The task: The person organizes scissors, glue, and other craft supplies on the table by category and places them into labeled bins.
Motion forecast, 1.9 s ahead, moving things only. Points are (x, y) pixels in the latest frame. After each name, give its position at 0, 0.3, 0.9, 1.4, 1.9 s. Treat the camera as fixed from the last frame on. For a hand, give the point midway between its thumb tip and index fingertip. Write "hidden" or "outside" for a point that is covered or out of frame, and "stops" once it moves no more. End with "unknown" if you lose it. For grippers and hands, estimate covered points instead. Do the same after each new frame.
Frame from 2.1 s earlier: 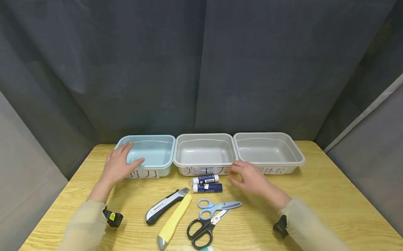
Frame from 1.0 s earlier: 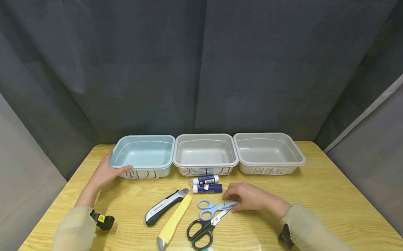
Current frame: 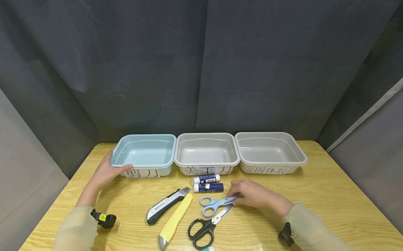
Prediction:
light blue scissors: (217, 204) (213, 201) (206, 194) (201, 185) (194, 177)
right hand: (235, 200) (231, 196) (224, 189) (219, 182) (213, 176)

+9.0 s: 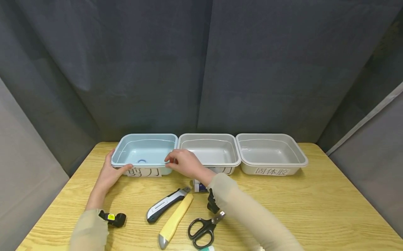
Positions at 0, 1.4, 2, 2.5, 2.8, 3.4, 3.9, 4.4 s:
right hand: (172, 163) (202, 188) (214, 204) (226, 210) (229, 208) (231, 209) (230, 207) (228, 205)

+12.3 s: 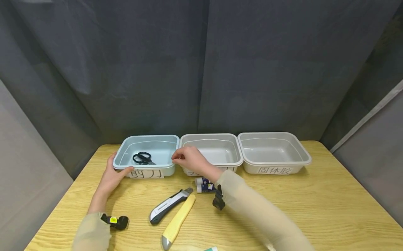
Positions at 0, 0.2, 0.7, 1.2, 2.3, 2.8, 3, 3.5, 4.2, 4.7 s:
black and white utility knife: (169, 204) (169, 204) (169, 204) (169, 204) (169, 204) (169, 200) (170, 198) (172, 198) (181, 189) (189, 173)
right hand: (179, 160) (182, 164) (187, 175) (185, 189) (183, 196) (183, 194) (183, 194) (185, 194) (193, 184) (202, 171)

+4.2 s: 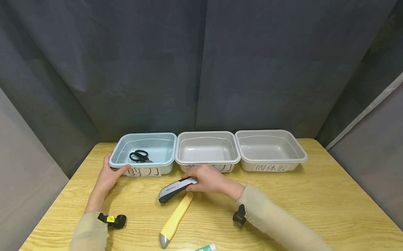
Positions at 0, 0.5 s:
black and white utility knife: (178, 187) (187, 172)
right hand: (190, 182) (199, 169)

